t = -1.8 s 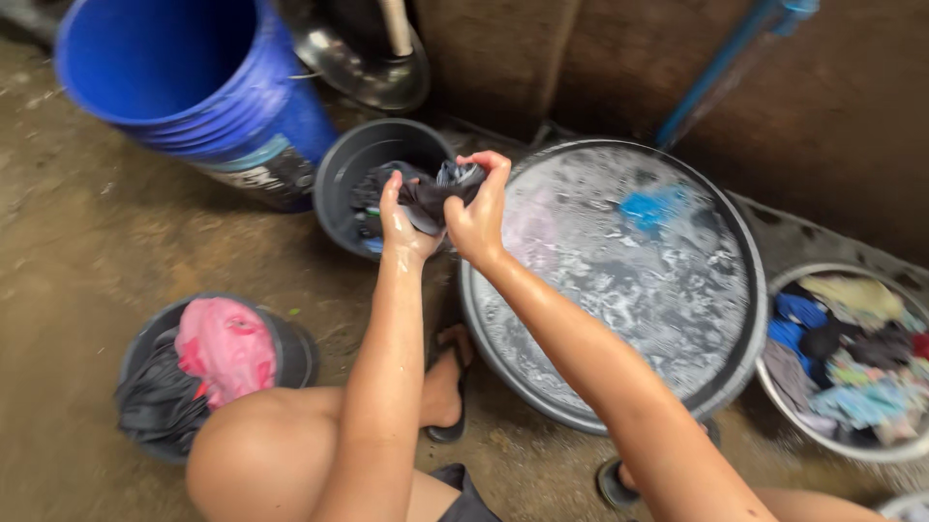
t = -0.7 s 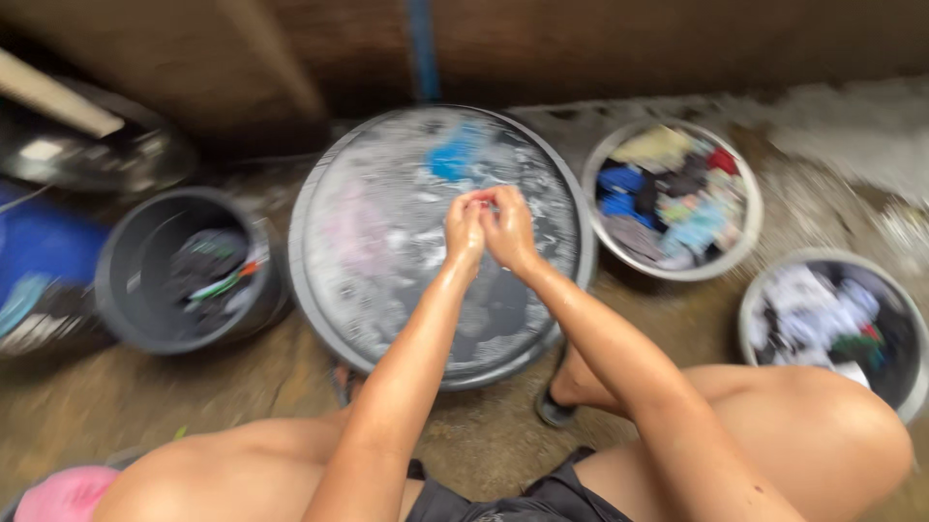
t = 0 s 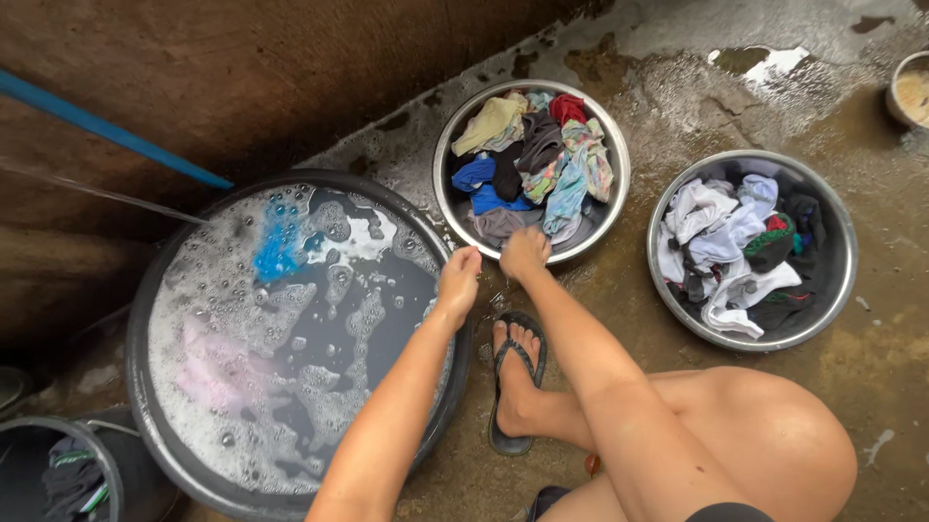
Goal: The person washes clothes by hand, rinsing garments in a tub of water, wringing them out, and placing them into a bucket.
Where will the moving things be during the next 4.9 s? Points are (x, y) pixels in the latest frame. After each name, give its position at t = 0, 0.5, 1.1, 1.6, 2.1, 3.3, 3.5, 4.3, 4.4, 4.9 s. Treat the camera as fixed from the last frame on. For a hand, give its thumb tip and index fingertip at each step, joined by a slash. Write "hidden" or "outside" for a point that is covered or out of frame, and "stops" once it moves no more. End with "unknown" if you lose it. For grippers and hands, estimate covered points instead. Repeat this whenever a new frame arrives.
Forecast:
light mauve-gray garment: (501, 225) (335, 315) (375, 362) (361, 376) (349, 372) (344, 405) (367, 380) (399, 371) (392, 369) (341, 354)
left hand: (476, 254)/(478, 251) (287, 302)/(292, 290) (366, 390)/(350, 390) (327, 345)/(359, 348) (325, 356)/(347, 358) (316, 362)/(342, 348) (328, 361)/(358, 348) (381, 389)/(366, 366) (379, 393)/(357, 375) (334, 364)/(319, 342)
right hand: (506, 244)/(512, 235) (334, 284)/(337, 278) (376, 315)/(380, 306) (327, 309)/(347, 313) (346, 363)/(345, 351) (312, 432)/(318, 423) (314, 336)/(341, 354) (393, 358)/(392, 341) (399, 358)/(403, 340) (334, 350)/(328, 320)

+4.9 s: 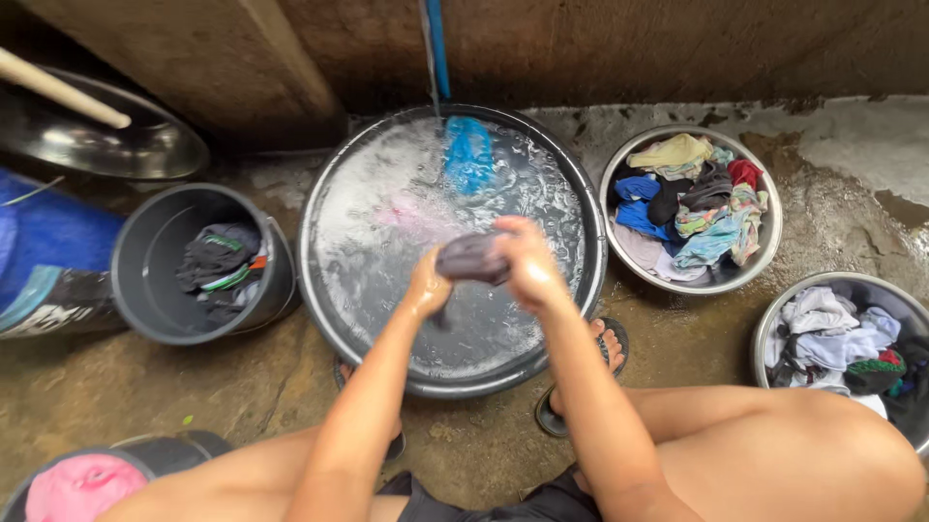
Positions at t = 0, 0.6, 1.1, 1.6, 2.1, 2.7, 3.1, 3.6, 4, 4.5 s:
light mauve-gray garment: (472, 261) (445, 260) (444, 289) (312, 268) (195, 274) stops
black underwear with green waistband: (666, 202) (666, 202) (666, 202) (666, 202) (666, 202) (666, 202) (666, 202) (666, 202) (666, 202) (537, 197)
left hand: (466, 265)/(462, 241) (453, 257)/(441, 249) (477, 258)/(468, 284) (284, 231)/(303, 239) (281, 280)/(289, 274) (509, 195)/(518, 177) (607, 224)/(612, 211) (614, 235)/(618, 223) (613, 231)/(619, 215) (504, 155)/(519, 157)
right hand: (501, 246)/(500, 223) (484, 226)/(461, 234) (405, 360)/(409, 358) (315, 307)/(298, 312) (259, 280)/(245, 257) (526, 190)/(524, 180) (644, 228)/(652, 218) (619, 233)/(631, 215) (642, 208)/(661, 196) (609, 147)/(610, 134)

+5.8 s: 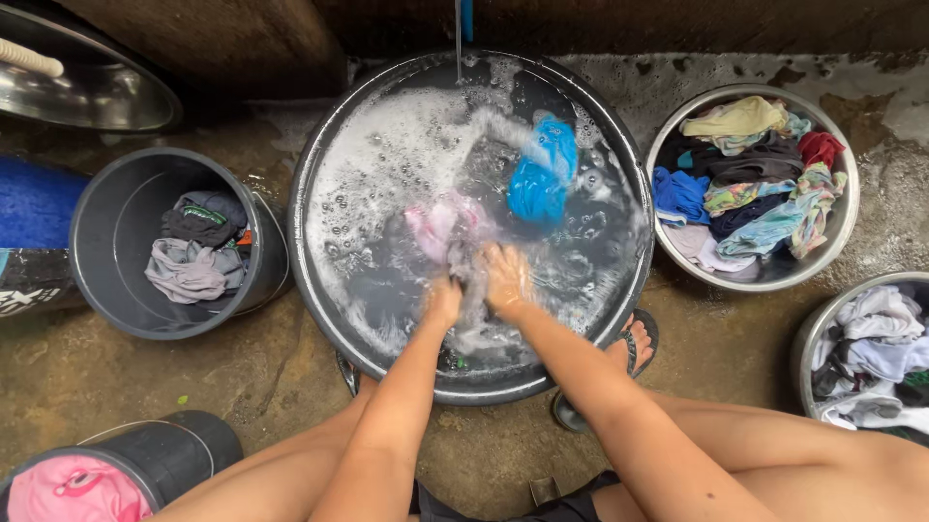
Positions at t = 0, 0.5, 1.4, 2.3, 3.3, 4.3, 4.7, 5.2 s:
black underwear with green waistband: (466, 290) (478, 306) (474, 296) (453, 255) (449, 239) (463, 255) (459, 269) (455, 275)
left hand: (449, 266)/(447, 271) (458, 254)/(474, 261) (454, 250)/(475, 259) (416, 263)/(410, 253) (419, 261)/(400, 240) (420, 256)/(440, 258) (443, 262)/(425, 256) (446, 244)/(460, 245)
right hand: (503, 250)/(506, 233) (468, 242)/(468, 256) (426, 299)/(444, 296) (461, 285)/(461, 277) (463, 238)/(462, 219) (490, 208)/(498, 216) (463, 257)/(465, 241) (441, 248)/(460, 267)

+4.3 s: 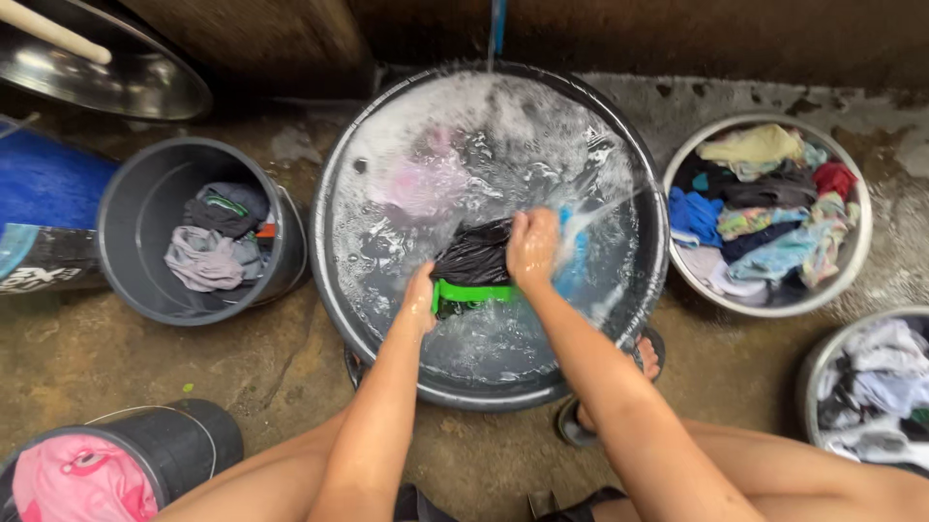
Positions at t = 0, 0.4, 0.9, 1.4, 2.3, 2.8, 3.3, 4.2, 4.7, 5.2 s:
black underwear with green waistband: (473, 264) (468, 278) (464, 283) (449, 260) (514, 255) (489, 258) (489, 291) (268, 214) (246, 223) (215, 191)
left hand: (431, 263)/(450, 266) (453, 269)/(435, 262) (457, 252)/(470, 255) (486, 309)/(468, 257) (514, 299)/(528, 238) (472, 266)/(456, 251) (522, 267)/(512, 283) (208, 237)/(238, 218) (227, 272)/(217, 244) (453, 189)/(454, 146)
right hand: (506, 219)/(513, 228) (476, 265)/(479, 250) (455, 255)/(471, 275) (493, 269)/(490, 235) (557, 227)/(531, 237) (536, 239)/(523, 241) (458, 387)/(464, 386) (275, 228)/(268, 190) (260, 226)/(219, 197) (464, 193)/(459, 144)

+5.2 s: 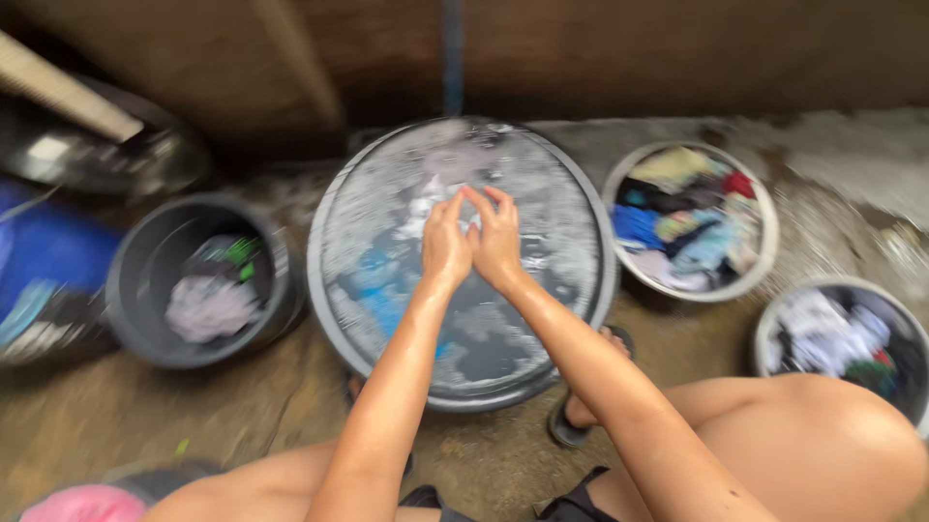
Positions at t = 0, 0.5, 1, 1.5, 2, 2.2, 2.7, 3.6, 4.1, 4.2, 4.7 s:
black underwear with teal waistband: (639, 194) (639, 194) (644, 200) (660, 172) (482, 269) (478, 298) (484, 315) (457, 292) (478, 311) (483, 314) (500, 309)
left hand: (463, 227)/(461, 193) (625, 237)/(637, 201) (625, 244)/(637, 211) (594, 172)/(595, 179) (433, 260)/(450, 259) (425, 268)/(433, 280) (444, 310)/(438, 309) (427, 308)/(418, 307) (456, 295)/(464, 276) (459, 294)/(469, 276) (486, 318)/(464, 291)
right hand: (473, 229)/(467, 190) (630, 221)/(647, 208) (623, 215)/(636, 203) (662, 194)/(678, 178) (519, 246)/(523, 244) (507, 252)/(510, 249) (505, 291)/(504, 276) (487, 290)/(495, 272) (477, 314)/(471, 280) (478, 310)/(475, 282) (506, 295)/(483, 272)

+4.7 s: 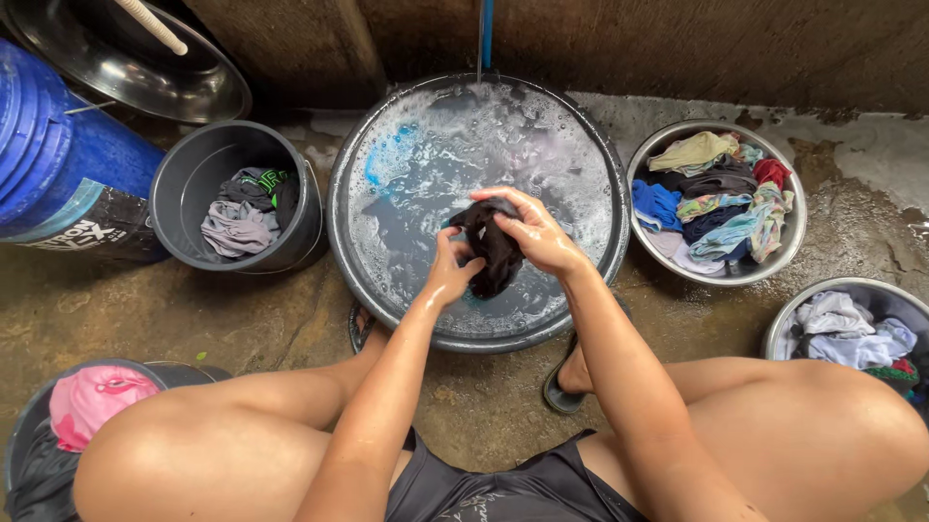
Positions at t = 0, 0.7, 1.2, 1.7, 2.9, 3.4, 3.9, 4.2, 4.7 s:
black underwear with teal waistband: (489, 244) (464, 239) (444, 229) (448, 249) (449, 236) (487, 236) (457, 214) (456, 268) (350, 191)
left hand: (479, 262)/(461, 234) (394, 224)/(400, 219) (419, 241)/(396, 223) (439, 215)/(457, 220) (461, 265)/(437, 230) (513, 271)/(518, 229) (465, 184)/(469, 198) (490, 260)/(485, 270) (306, 182)/(329, 179)
right hand: (493, 220)/(474, 196) (544, 246)/(530, 225) (474, 223)/(479, 199) (432, 236)/(441, 232) (448, 208)/(457, 216) (504, 191)/(471, 211) (445, 224)/(463, 239) (438, 299)/(441, 297) (362, 184)/(381, 163)

